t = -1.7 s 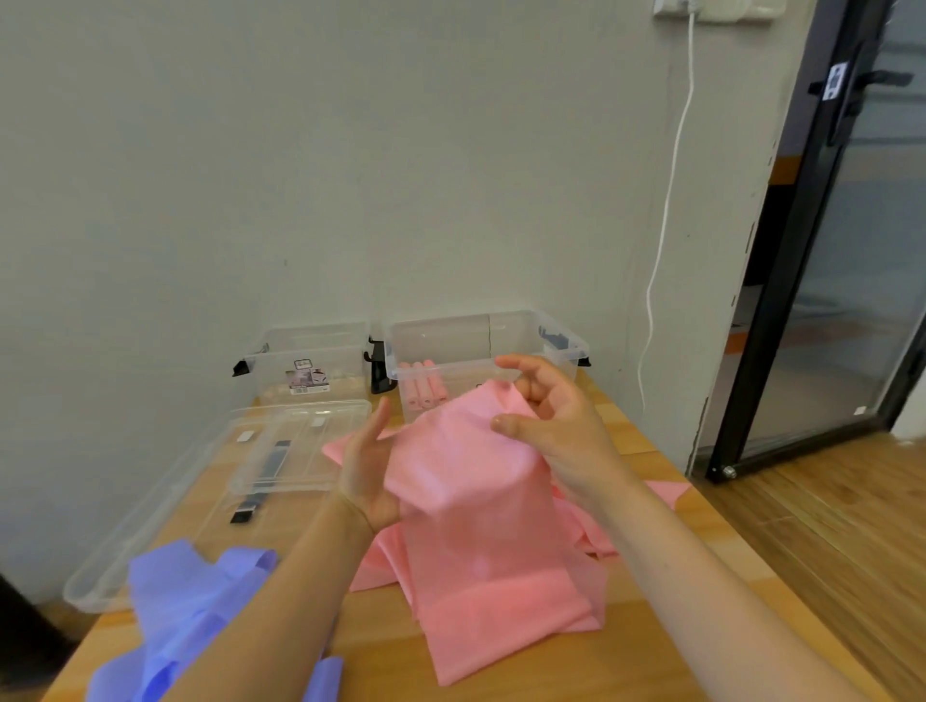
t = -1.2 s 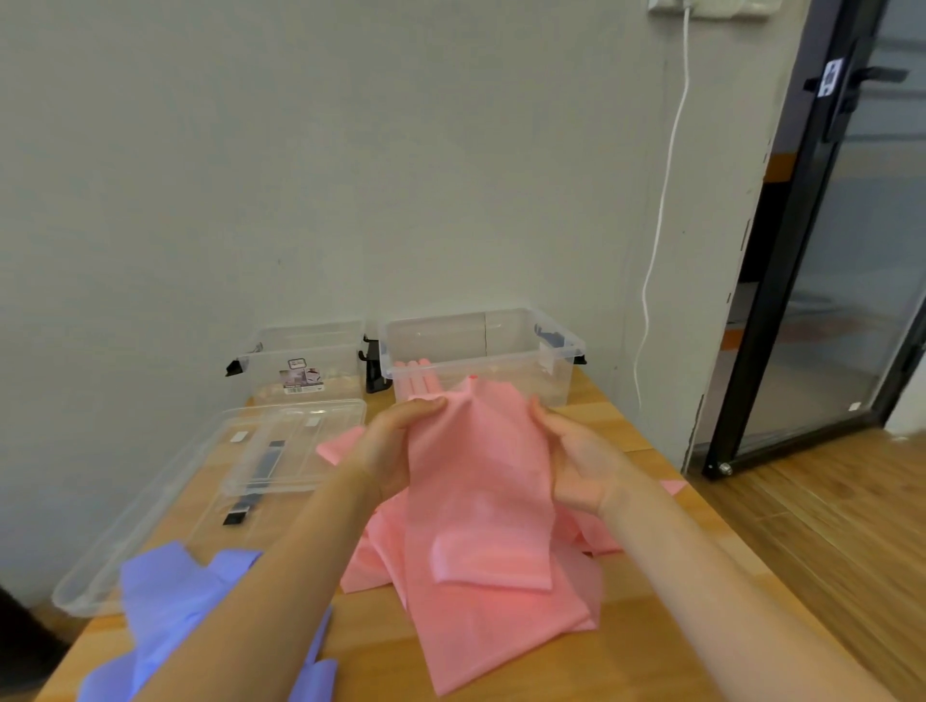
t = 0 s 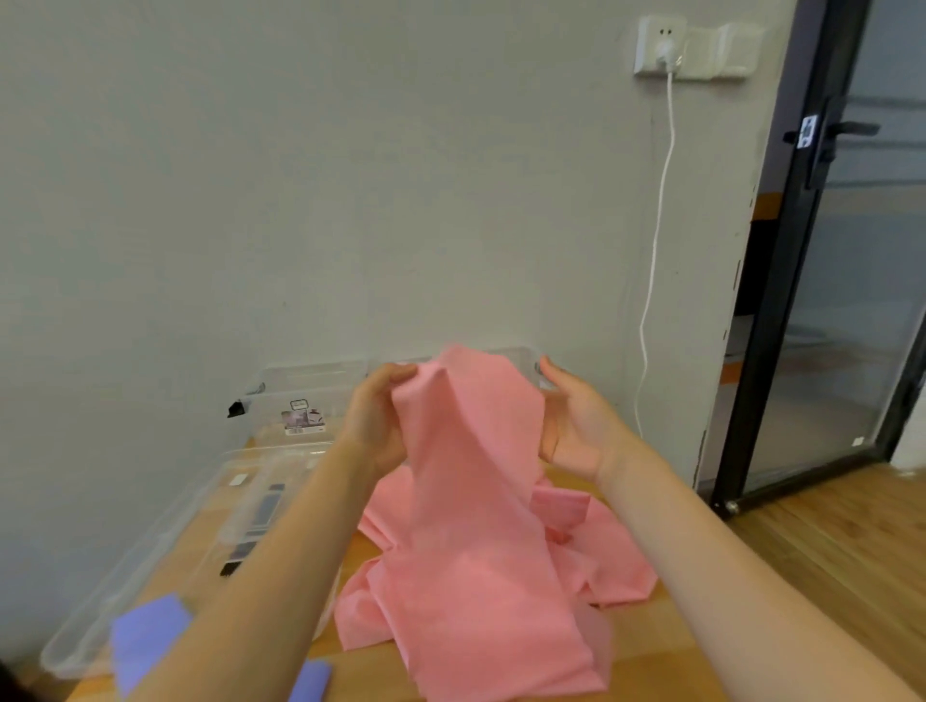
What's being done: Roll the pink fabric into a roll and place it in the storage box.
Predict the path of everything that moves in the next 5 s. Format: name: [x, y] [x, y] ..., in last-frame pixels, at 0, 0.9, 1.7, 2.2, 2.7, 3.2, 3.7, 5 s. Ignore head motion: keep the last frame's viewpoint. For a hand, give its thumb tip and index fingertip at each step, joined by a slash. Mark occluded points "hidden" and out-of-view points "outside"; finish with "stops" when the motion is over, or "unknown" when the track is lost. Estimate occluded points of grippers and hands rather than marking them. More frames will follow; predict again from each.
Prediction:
long pink fabric strip: [475, 514] [497, 531] [475, 545] [489, 560] [477, 541] [495, 547] [490, 541] [449, 302]
left hand: [416, 371]/[432, 376] [443, 430]/[480, 454] [426, 427]/[443, 427] [456, 487]/[473, 484] [430, 433]/[443, 413] [432, 421]/[481, 442] [437, 399]/[450, 402] [424, 105]/[415, 126]
right hand: [528, 362]/[495, 380] [517, 438]/[514, 386] [511, 431]/[517, 387] [511, 435]/[505, 402] [497, 434]/[487, 434] [511, 434]/[503, 375] [519, 395]/[527, 372] [523, 122]/[534, 87]

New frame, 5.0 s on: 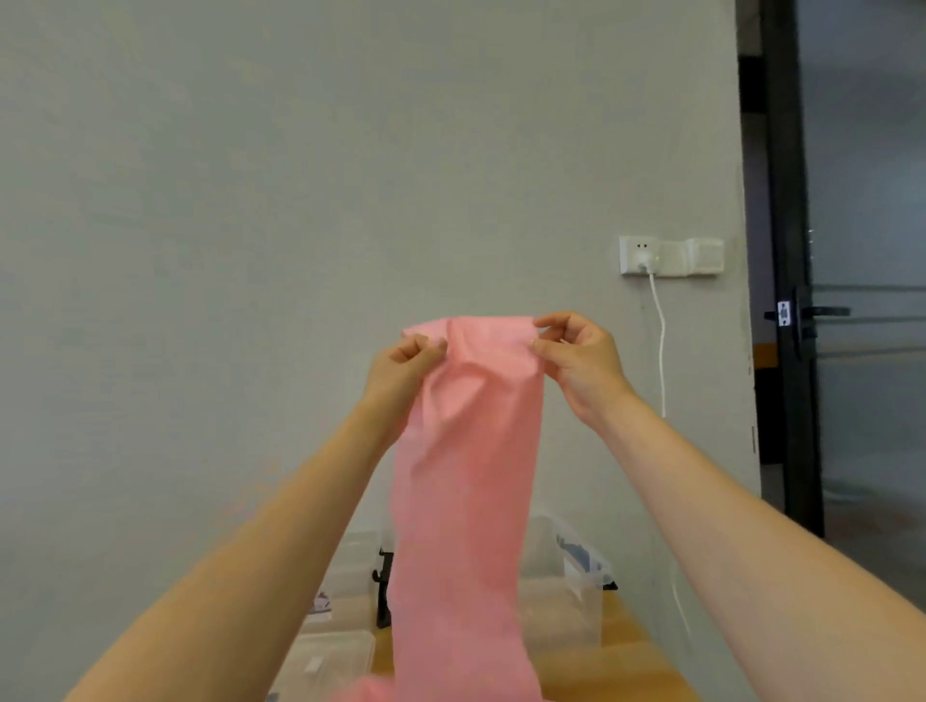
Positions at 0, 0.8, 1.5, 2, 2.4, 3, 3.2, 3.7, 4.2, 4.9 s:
long pink fabric strip: [466, 507] [482, 564] [482, 610] outside outside outside outside outside outside outside
left hand: [447, 342]/[439, 359] [432, 326]/[430, 340] [446, 481]/[436, 482] [455, 598]/[437, 569] outside outside/[453, 660] [452, 619]/[434, 583] outside outside outside/[423, 699]
right hand: [528, 349]/[534, 328] [558, 339]/[575, 313] [516, 466]/[517, 451] [511, 577]/[508, 554] outside outside/[566, 676] [557, 615]/[555, 600] outside outside [564, 669]/[566, 685]

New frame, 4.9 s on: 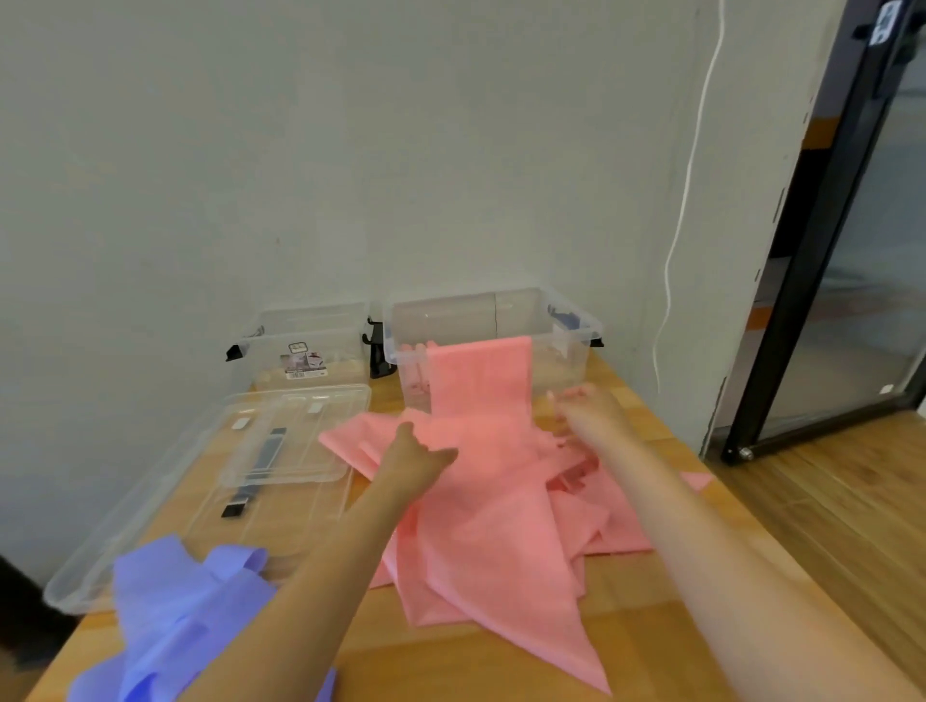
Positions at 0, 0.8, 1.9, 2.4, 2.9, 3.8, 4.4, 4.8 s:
long pink fabric strip: [492, 485] [505, 506] [512, 539] [518, 558] [508, 522] [507, 562] stops
left hand: [454, 450]/[415, 426] [468, 539]/[430, 518] [477, 597]/[467, 519] [468, 569]/[470, 536] [495, 509]/[484, 464] outside outside outside
right hand: [548, 400]/[549, 411] [560, 499]/[561, 467] [579, 543]/[573, 468] [576, 561]/[557, 511] [515, 506]/[513, 463] outside/[548, 696] [598, 697]/outside outside

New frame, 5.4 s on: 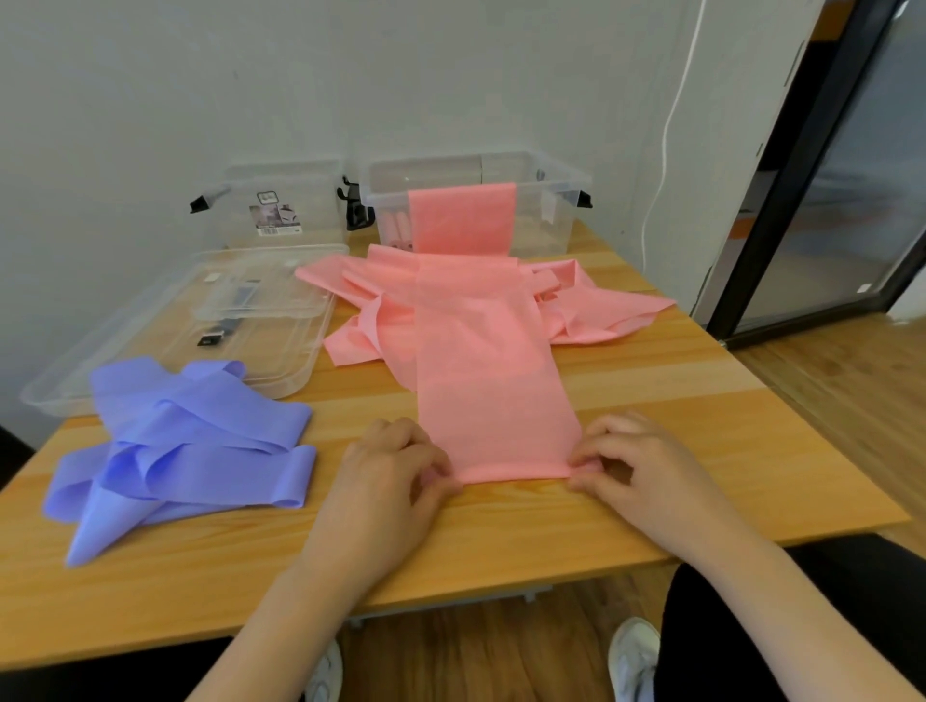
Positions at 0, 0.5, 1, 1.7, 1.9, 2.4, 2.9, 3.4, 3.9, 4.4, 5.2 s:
long pink fabric strip: [480, 344] [480, 342] [480, 339] [479, 340] [480, 342] [482, 344] [479, 342] [480, 344] [488, 347] [492, 355] [497, 370]
left hand: [461, 480]/[452, 475] [451, 468]/[445, 467] [444, 454]/[434, 446] [456, 471]/[445, 463] [445, 454]/[446, 452] [445, 454]/[447, 447] [445, 458]/[448, 456] [451, 478]/[458, 461] [452, 483]/[453, 467] [450, 476]/[459, 471] [464, 528]/[462, 508]
right hand: [562, 484]/[562, 474] [563, 460]/[562, 460] [558, 452]/[566, 453] [560, 472]/[560, 464] [564, 452]/[561, 460] [566, 449]/[555, 456] [560, 449]/[553, 457] [557, 467]/[549, 450] [558, 477]/[560, 464] [564, 469]/[563, 468] [580, 525]/[568, 507]

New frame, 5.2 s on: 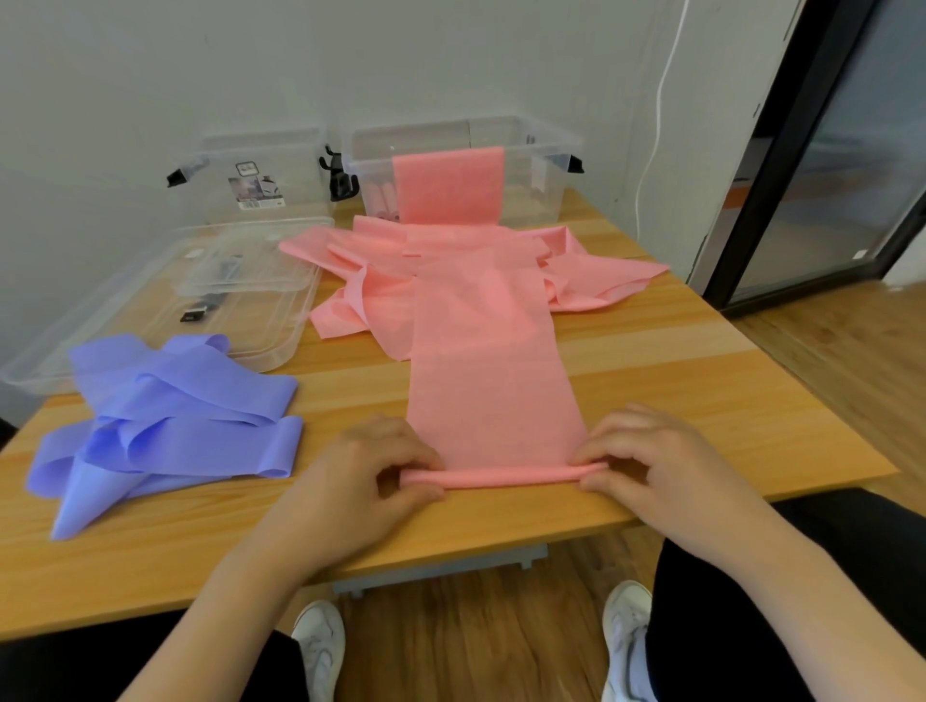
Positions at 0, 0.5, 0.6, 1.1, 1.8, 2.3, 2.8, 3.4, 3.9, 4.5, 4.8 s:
left hand: [452, 490]/[451, 472] [437, 453]/[435, 443] [438, 459]/[436, 447] [448, 467]/[444, 458] [442, 455]/[447, 447] [445, 466]/[444, 453] [446, 467]/[438, 450] [448, 472]/[444, 462] [450, 470]/[440, 467] [448, 472]/[455, 457] [455, 474]/[455, 478]
right hand: [569, 485]/[556, 468] [567, 455]/[569, 456] [568, 452]/[568, 456] [563, 447]/[563, 441] [559, 464]/[559, 450] [560, 481]/[569, 463] [557, 488]/[567, 472] [565, 457]/[571, 463] [567, 451]/[556, 455] [566, 473]/[567, 465] [565, 490]/[564, 477]

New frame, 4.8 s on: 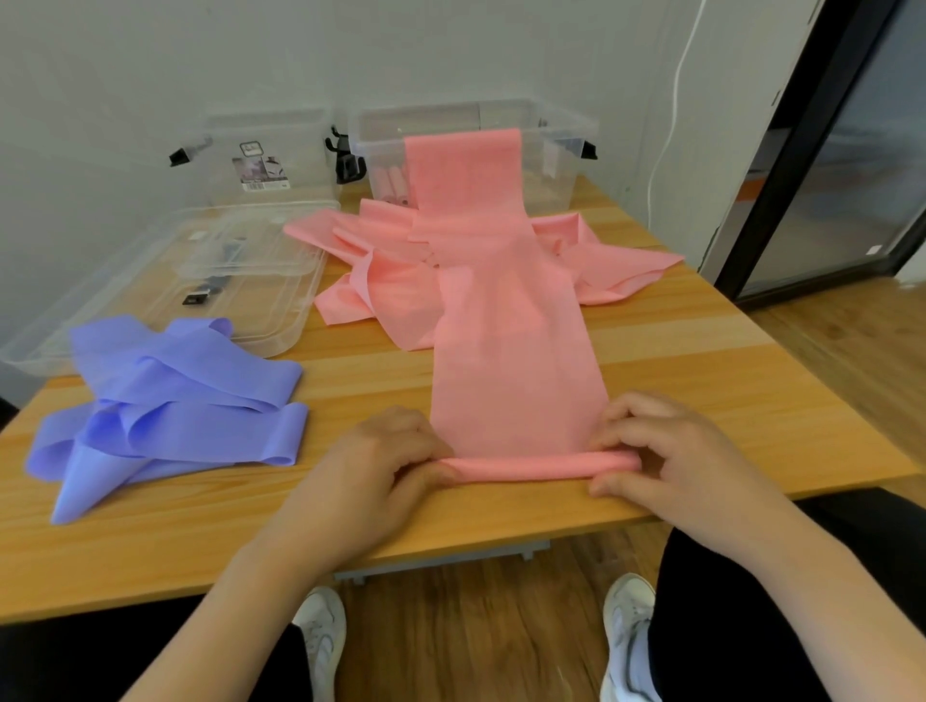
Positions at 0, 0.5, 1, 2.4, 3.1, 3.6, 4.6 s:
long pink fabric strip: [506, 326] [509, 323] [509, 312] [500, 304] [501, 297] [499, 303] [488, 298]
left hand: [464, 465]/[463, 469] [466, 461]/[468, 450] [469, 441]/[478, 423] [484, 443]/[481, 447] [489, 445]/[486, 375] [456, 437]/[459, 429] [460, 436]/[462, 430]
right hand: [577, 484]/[576, 471] [593, 469]/[592, 455] [604, 430]/[596, 424] [597, 430]/[582, 424] [576, 423]/[558, 363] [589, 421]/[603, 411] [601, 417]/[581, 412]

